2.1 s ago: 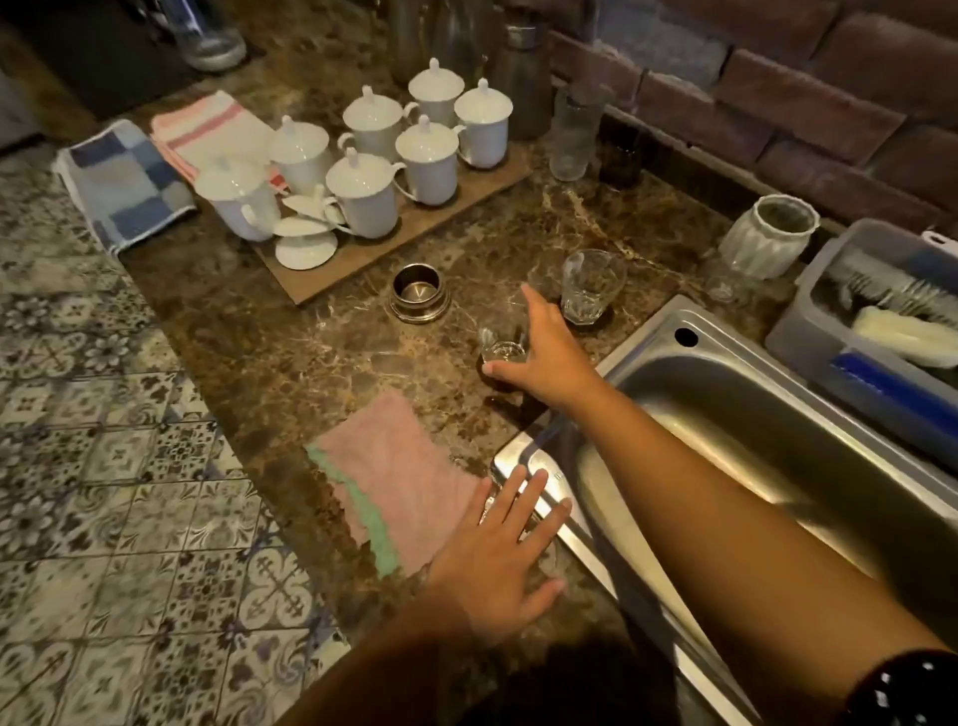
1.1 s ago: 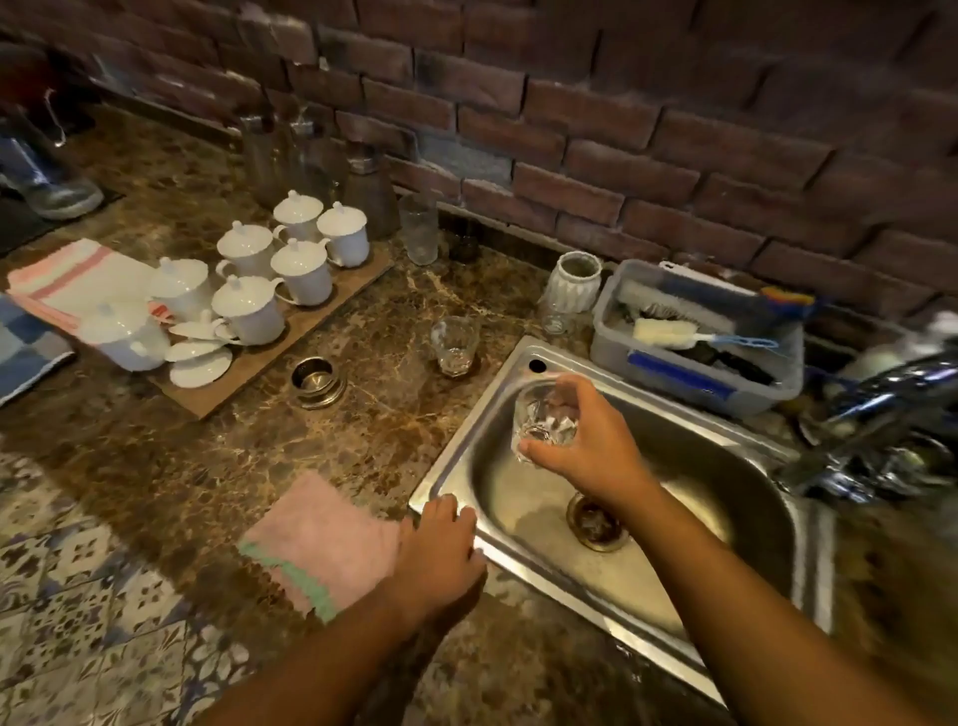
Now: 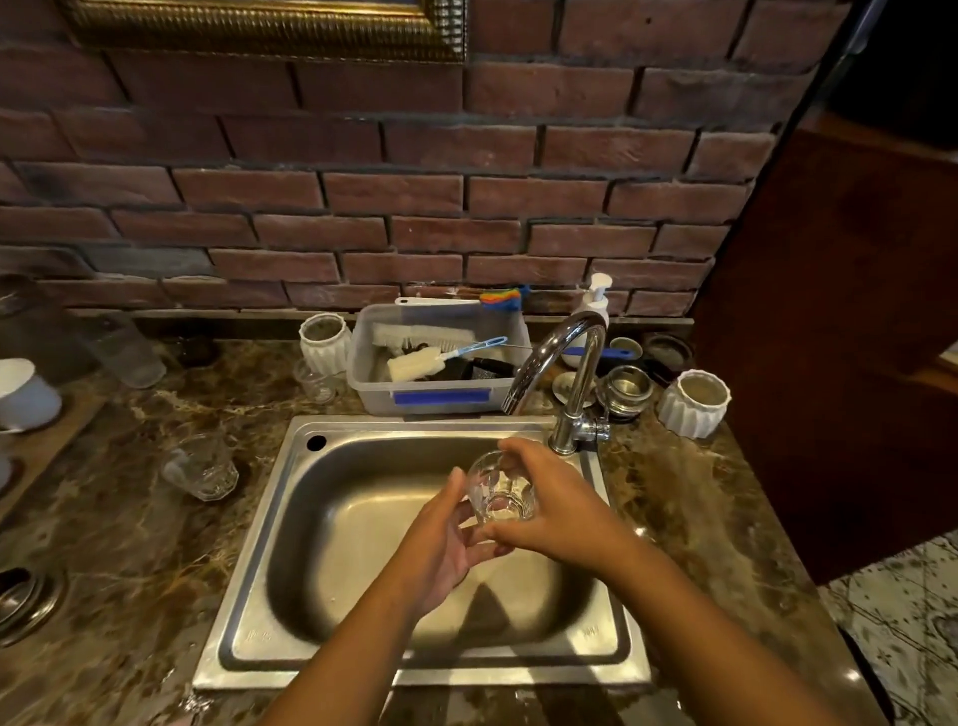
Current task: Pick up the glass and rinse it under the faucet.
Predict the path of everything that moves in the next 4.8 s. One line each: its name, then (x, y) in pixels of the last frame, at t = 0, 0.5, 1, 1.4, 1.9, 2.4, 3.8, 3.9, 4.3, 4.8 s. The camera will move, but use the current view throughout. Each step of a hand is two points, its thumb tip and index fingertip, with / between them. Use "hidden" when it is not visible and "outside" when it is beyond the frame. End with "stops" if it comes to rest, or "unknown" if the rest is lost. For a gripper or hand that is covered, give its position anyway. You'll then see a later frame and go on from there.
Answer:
small clear faceted glass: (501, 491) (514, 496) (502, 471) (495, 466) (494, 468) (492, 473) (479, 486) (479, 485) (478, 483) (482, 477)
left hand: (463, 472)/(495, 478) (508, 491)/(517, 479) (500, 467)/(493, 459) (489, 460)/(485, 456) (494, 454)/(490, 462) (488, 461)/(486, 465) (449, 453)/(487, 471) (449, 454)/(482, 473) (455, 458)/(471, 465) (451, 458)/(471, 465)
right hand: (477, 528)/(496, 434) (498, 529)/(504, 443) (606, 420)/(610, 408) (611, 385)/(592, 402) (613, 389)/(591, 411) (615, 389)/(590, 412) (466, 513)/(451, 507) (465, 515)/(450, 509) (470, 486)/(457, 490) (460, 487)/(447, 496)

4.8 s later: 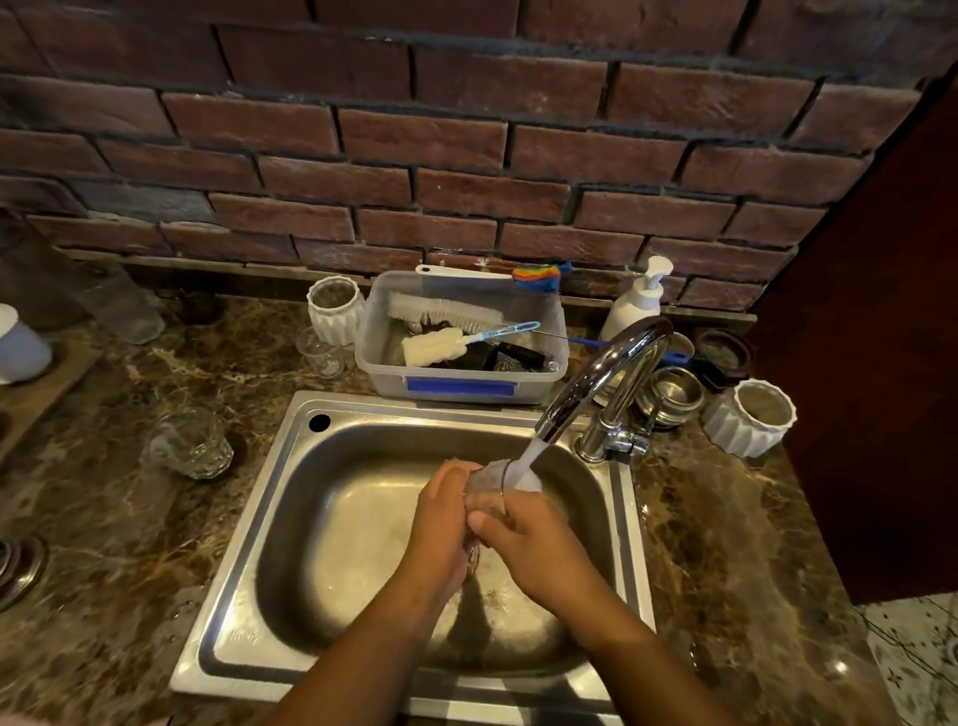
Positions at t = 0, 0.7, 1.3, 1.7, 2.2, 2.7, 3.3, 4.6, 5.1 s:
left hand: (466, 467)/(488, 477) (477, 467)/(497, 481) (499, 481)/(514, 496) (473, 465)/(491, 467) (487, 468)/(503, 477) (465, 473)/(493, 489) (471, 474)/(494, 482) (475, 475)/(492, 487) (480, 479)/(495, 490)
right hand: (475, 511)/(459, 519) (471, 520)/(450, 520) (482, 544)/(464, 533) (483, 511)/(459, 496) (495, 512)/(483, 468) (471, 516)/(453, 514) (485, 509)/(467, 513) (474, 515)/(464, 526) (473, 512)/(462, 524)

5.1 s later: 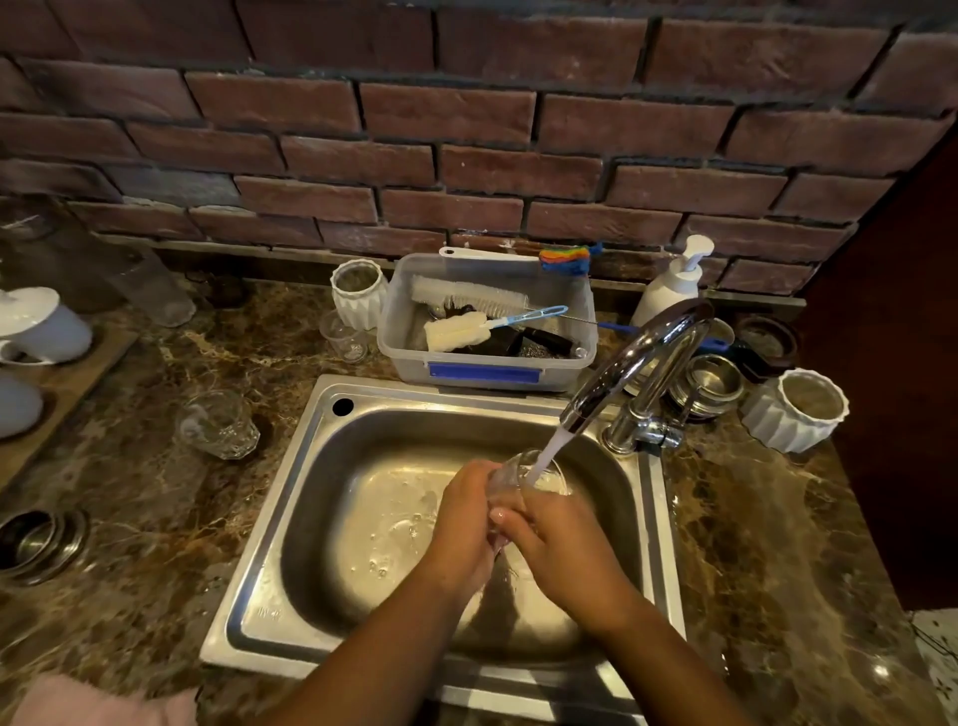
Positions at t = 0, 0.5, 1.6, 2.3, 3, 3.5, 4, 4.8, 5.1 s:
small clear faceted glass: (524, 488) (528, 479) (533, 485) (530, 477) (523, 480) (527, 476) (533, 515) (518, 508) (513, 494)
left hand: (502, 468)/(517, 480) (502, 456)/(525, 470) (493, 457)/(518, 463) (512, 463)/(530, 476) (506, 468)/(522, 477) (498, 453)/(523, 468) (517, 448)/(571, 474) (485, 461)/(534, 485) (496, 452)/(545, 480)
right hand: (493, 502)/(483, 514) (491, 495)/(484, 500) (508, 470)/(490, 487) (488, 501)/(482, 512) (500, 500)/(491, 513) (500, 493)/(491, 508) (516, 439)/(520, 465) (521, 431)/(520, 459) (531, 423)/(517, 456)

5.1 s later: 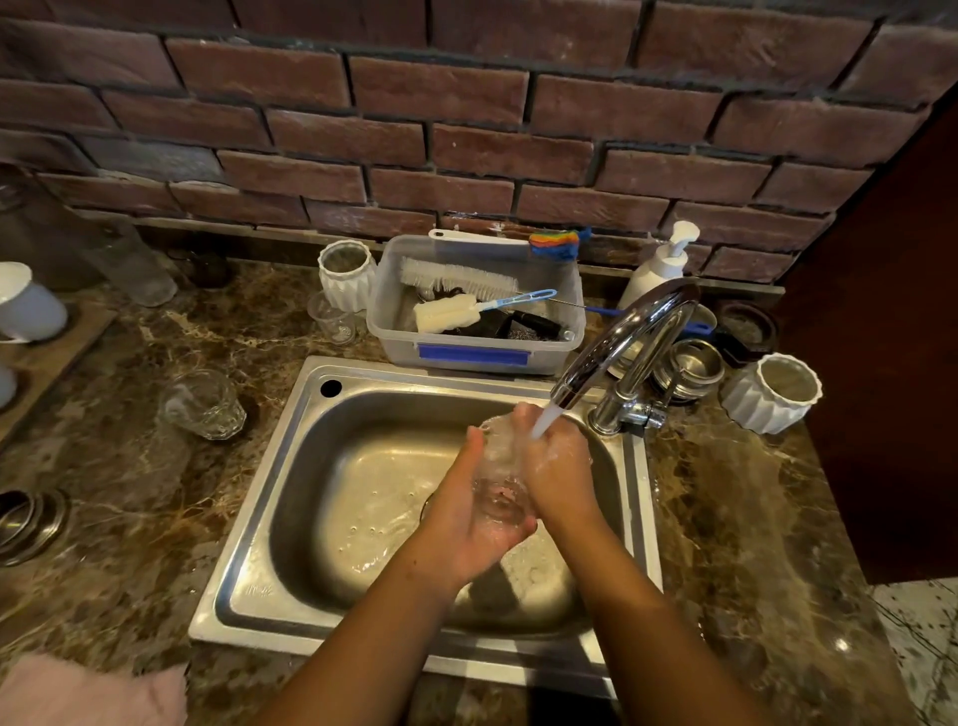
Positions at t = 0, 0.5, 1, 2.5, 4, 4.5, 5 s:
small clear faceted glass: (503, 470) (505, 475) (506, 474) (516, 484) (518, 480) (500, 454) (499, 464)
left hand: (486, 429)/(534, 456) (487, 435)/(533, 464) (498, 432)/(541, 467) (500, 439)/(541, 472) (508, 430)/(545, 452) (475, 429)/(512, 442) (493, 462)/(535, 468)
right hand: (521, 401)/(507, 433) (519, 411)/(513, 436) (515, 412)/(513, 429) (511, 413)/(511, 438) (507, 409)/(508, 444) (480, 481)/(472, 486) (480, 503)/(480, 453)

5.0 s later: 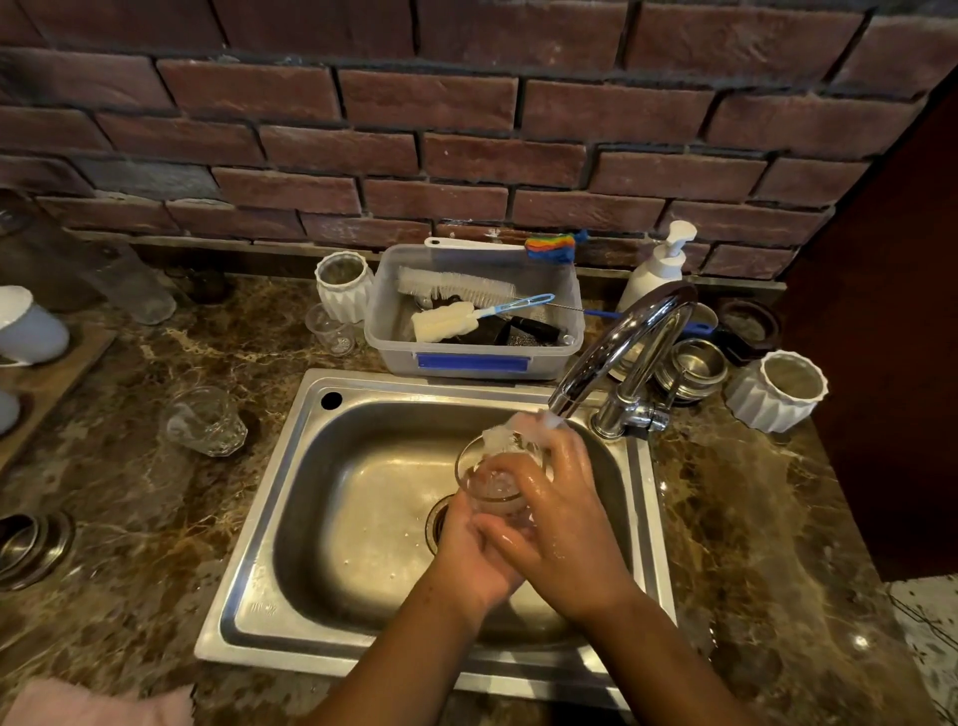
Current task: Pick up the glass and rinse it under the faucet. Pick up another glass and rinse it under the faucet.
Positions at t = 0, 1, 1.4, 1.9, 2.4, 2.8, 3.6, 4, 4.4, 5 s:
small clear faceted glass: (500, 475) (512, 604) (511, 625) (513, 625) (554, 633) (591, 648) (699, 557) (725, 493) (723, 495) hidden
left hand: (495, 472)/(537, 477) (490, 564)/(546, 639) (488, 576)/(541, 656) (490, 581)/(540, 656) (545, 588)/(573, 644) (578, 652)/(586, 650) outside/(557, 657) outside/(555, 657) outside/(558, 656) (497, 696)/(477, 635)
right hand: (481, 515)/(479, 465) (504, 549)/(495, 567) (497, 564)/(501, 567) (504, 562)/(495, 571) (558, 592)/(536, 571) (602, 641)/(544, 588) (701, 587)/(673, 496) (733, 526)/(709, 446) (730, 531)/(707, 442) (449, 621)/(430, 582)

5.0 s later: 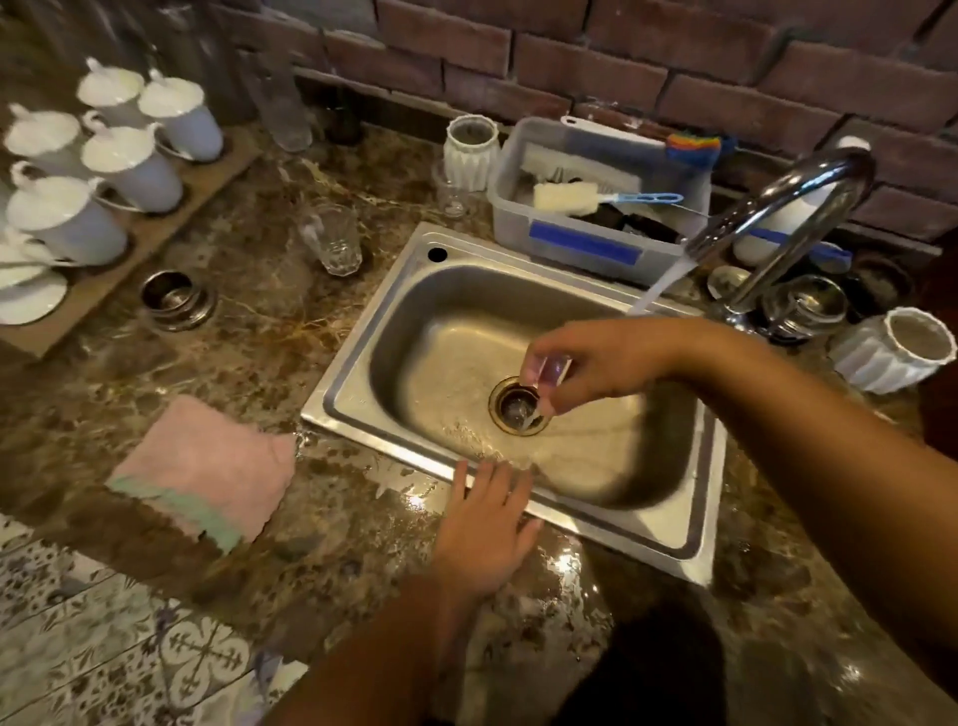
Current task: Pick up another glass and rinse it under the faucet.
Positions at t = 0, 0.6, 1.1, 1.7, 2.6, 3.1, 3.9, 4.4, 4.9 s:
small clear faceted glass: (331, 237) (331, 237) (334, 240) (444, 256) (570, 338) (601, 356) (604, 368) (600, 346) (598, 347)
left hand: (541, 517)/(529, 474) (434, 476)/(424, 441) (436, 471)/(424, 438) (433, 468)/(423, 443) (552, 314)/(579, 337) (578, 330)/(611, 356) (584, 334)/(612, 363) (597, 301)/(595, 320) (579, 314)/(593, 325)
right hand: (541, 411)/(525, 385) (346, 272)/(347, 227) (321, 258)/(301, 199) (426, 282)/(418, 210) (552, 360)/(569, 255) (607, 338)/(634, 304) (597, 350)/(624, 314) (588, 345)/(576, 327) (586, 345)/(567, 346)

